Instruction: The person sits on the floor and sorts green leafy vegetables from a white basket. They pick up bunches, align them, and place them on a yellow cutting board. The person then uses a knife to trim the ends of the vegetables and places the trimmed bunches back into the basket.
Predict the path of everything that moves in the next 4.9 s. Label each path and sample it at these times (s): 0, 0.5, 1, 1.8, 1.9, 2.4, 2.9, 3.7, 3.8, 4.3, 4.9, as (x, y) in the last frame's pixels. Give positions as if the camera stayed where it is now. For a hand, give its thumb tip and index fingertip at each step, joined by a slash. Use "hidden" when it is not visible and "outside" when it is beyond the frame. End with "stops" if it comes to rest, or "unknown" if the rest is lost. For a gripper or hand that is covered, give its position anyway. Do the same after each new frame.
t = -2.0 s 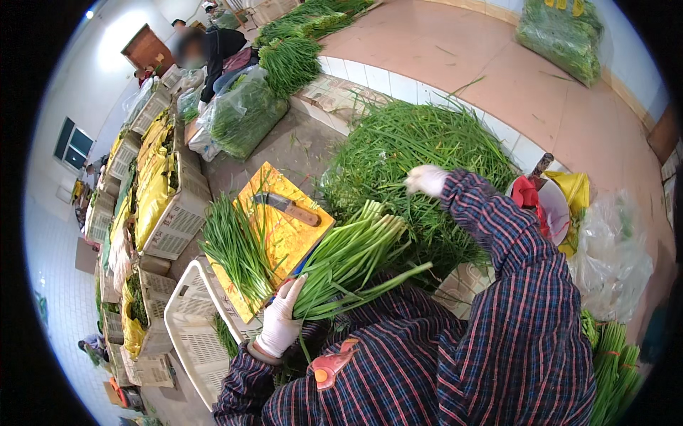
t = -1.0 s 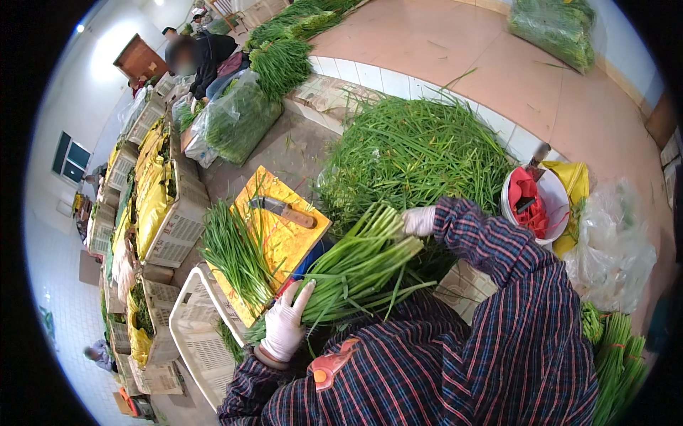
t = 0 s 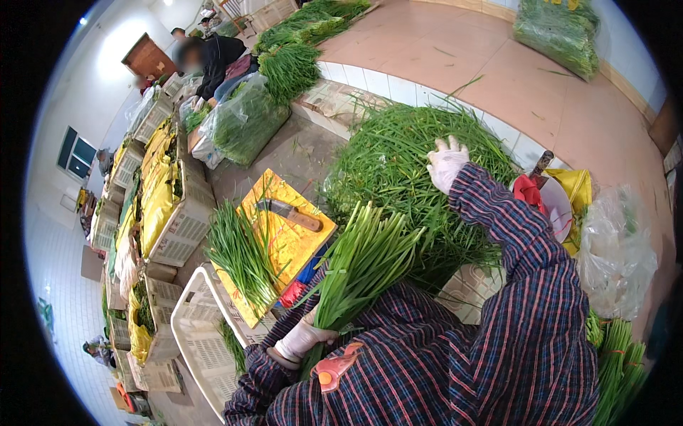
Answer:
bunch of green chives: (354, 275) (359, 280) (352, 281) (340, 275) (341, 274) (338, 283) (343, 281) (343, 283) (339, 285) stops
left hand: (338, 338)/(342, 303) (341, 340)/(337, 295) (338, 340)/(343, 318) (330, 346)/(337, 323) (330, 345)/(338, 321) (332, 349)/(337, 322) (334, 350)/(337, 322) (336, 349)/(338, 323) (332, 351)/(335, 328) (329, 355)/(335, 332) (327, 357)/(336, 335)
right hand: (429, 167)/(432, 159) (373, 239)/(363, 220) (397, 189)/(400, 183) (385, 245)/(381, 248) (386, 233)/(383, 238) (427, 173)/(431, 179) (378, 242)/(374, 239) (394, 223)/(396, 216) (424, 185)/(426, 182) (379, 222)/(381, 217) (364, 236)/(353, 230)

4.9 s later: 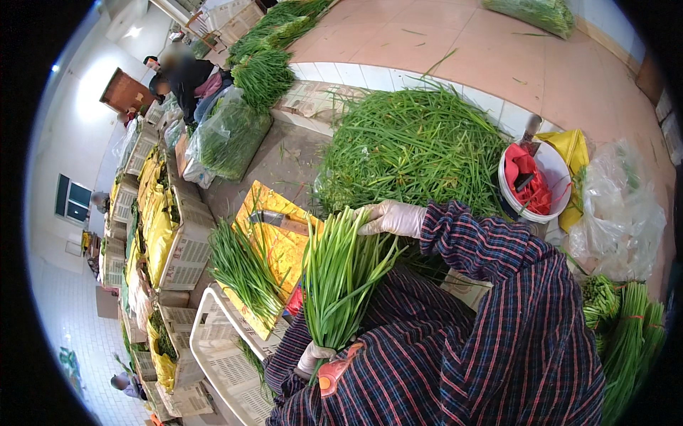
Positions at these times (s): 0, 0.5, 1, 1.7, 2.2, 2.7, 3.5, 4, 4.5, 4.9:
bunch of green chives: (339, 285) (340, 286) (341, 286) (351, 292) hidden hidden (366, 270) (370, 284) (356, 277) (356, 267)
right hand: (358, 233)/(348, 228) (373, 204)/(376, 214) (378, 231)/(381, 235) (372, 245)/(372, 237) (438, 156)/(438, 156) (406, 213)/(424, 202) (406, 234)/(371, 215) (379, 228)/(362, 219) (356, 220)/(365, 189) (354, 182)/(344, 178)

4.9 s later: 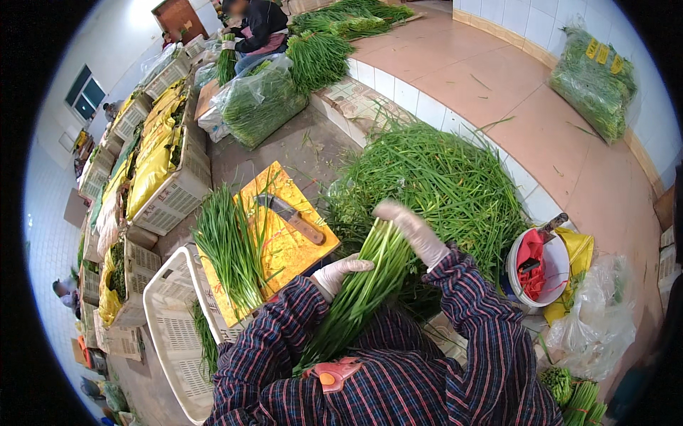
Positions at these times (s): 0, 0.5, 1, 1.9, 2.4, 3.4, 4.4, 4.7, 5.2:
bunch of green chives: (360, 295) (360, 297) (366, 298) (345, 303) (335, 305) (327, 243) (151, 329) (162, 367) (175, 335)
left hand: (370, 268)/(387, 256) (379, 268)/(391, 260) (381, 268)/(391, 261) (372, 273)/(386, 247) (377, 260)/(376, 197) (318, 225)/(391, 228) (155, 343)/(156, 326) (149, 372)/(149, 358) (170, 330)/(173, 324)
right hand: (398, 217)/(381, 204) (383, 242)/(391, 232) (445, 273)/(452, 264) (355, 221)/(344, 177) (352, 228)/(350, 190) (330, 289)/(289, 284) (252, 394)/(244, 392) (239, 409)/(214, 408) (213, 374)/(201, 339)

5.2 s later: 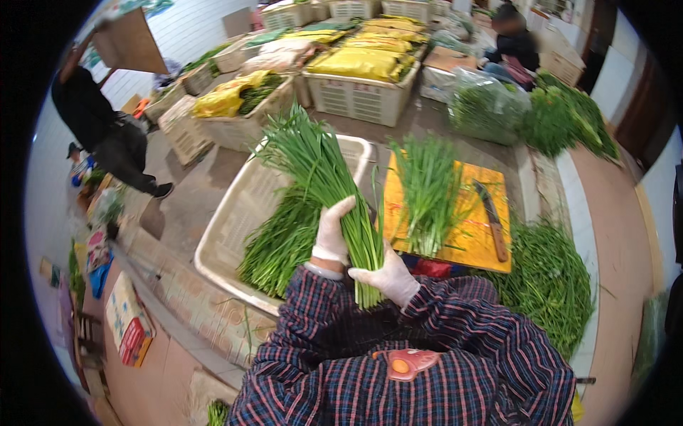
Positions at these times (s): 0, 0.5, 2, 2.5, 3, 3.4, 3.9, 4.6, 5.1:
bunch of green chives: (341, 202) (473, 159) (443, 194) stops
left hand: (352, 196)/(361, 196) (438, 146)/(417, 143) (456, 222)/(464, 216) (458, 223)/(464, 217) (455, 219)/(462, 212) (447, 215)/(457, 208) (449, 217)/(462, 210) (448, 205)/(462, 200) (439, 219)/(456, 214)
right hand: (351, 272)/(365, 232) (454, 199)/(468, 194) (420, 244)/(428, 235) (419, 261)/(428, 264) (523, 380)/(526, 383) (512, 294)/(513, 298) (559, 277)/(564, 281) (441, 239)/(450, 238) (469, 243)/(472, 245)

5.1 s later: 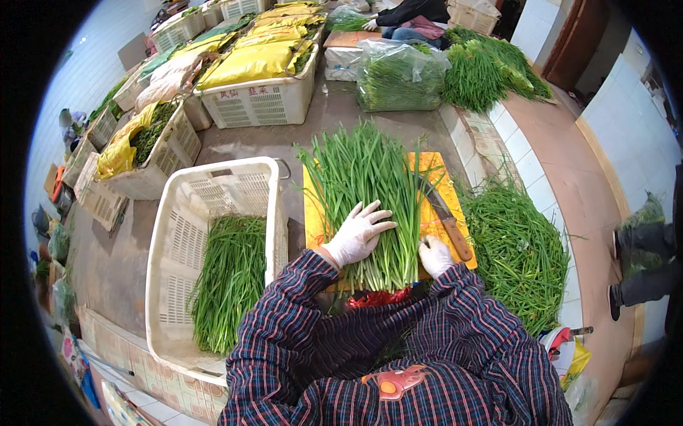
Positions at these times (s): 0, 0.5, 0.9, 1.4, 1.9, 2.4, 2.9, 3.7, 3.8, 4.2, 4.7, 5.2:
left hand: (376, 235)/(394, 224) (321, 243)/(315, 230) (343, 265)/(335, 257) (346, 257)/(341, 251) (217, 309)/(208, 310) (236, 342)/(224, 345) (224, 329)/(209, 317) (274, 351)/(245, 338) (264, 348)/(241, 338) (259, 345)/(231, 332) (235, 324)/(228, 321) (226, 306)/(234, 313)
right hand: (418, 245)/(422, 245) (429, 237)/(425, 236) (383, 257)/(371, 248) (367, 286)/(370, 283) (355, 336)/(341, 333) (351, 347)/(335, 343) (348, 339)/(337, 338) (366, 349)/(349, 338) (377, 350)/(357, 335) (340, 350)/(329, 345) (225, 318)/(243, 324) (226, 313)/(245, 325)

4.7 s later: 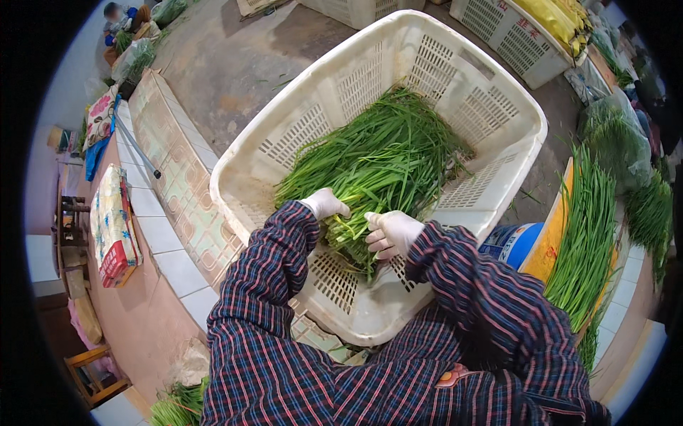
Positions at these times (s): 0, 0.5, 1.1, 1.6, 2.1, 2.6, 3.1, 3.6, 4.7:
bunch of untrimmed green chives: (374, 197) (383, 197) (392, 200) (398, 204) (402, 206) (400, 207) (403, 207) (401, 205) (481, 211)
left hand: (350, 215)/(336, 198) (363, 192)/(358, 200) (378, 182)/(375, 199) (381, 232)/(365, 206) (387, 242)/(375, 203) (365, 221)/(354, 221) (378, 246)/(380, 247) (383, 226)/(383, 228) (396, 250)/(380, 230)
right hand: (365, 214)/(370, 230) (358, 200)/(358, 222) (370, 197)/(371, 224) (385, 232)/(396, 234) (395, 239)/(405, 234) (390, 215)/(390, 218) (377, 224)/(384, 237) (386, 223)/(387, 226) (513, 274)/(498, 268)

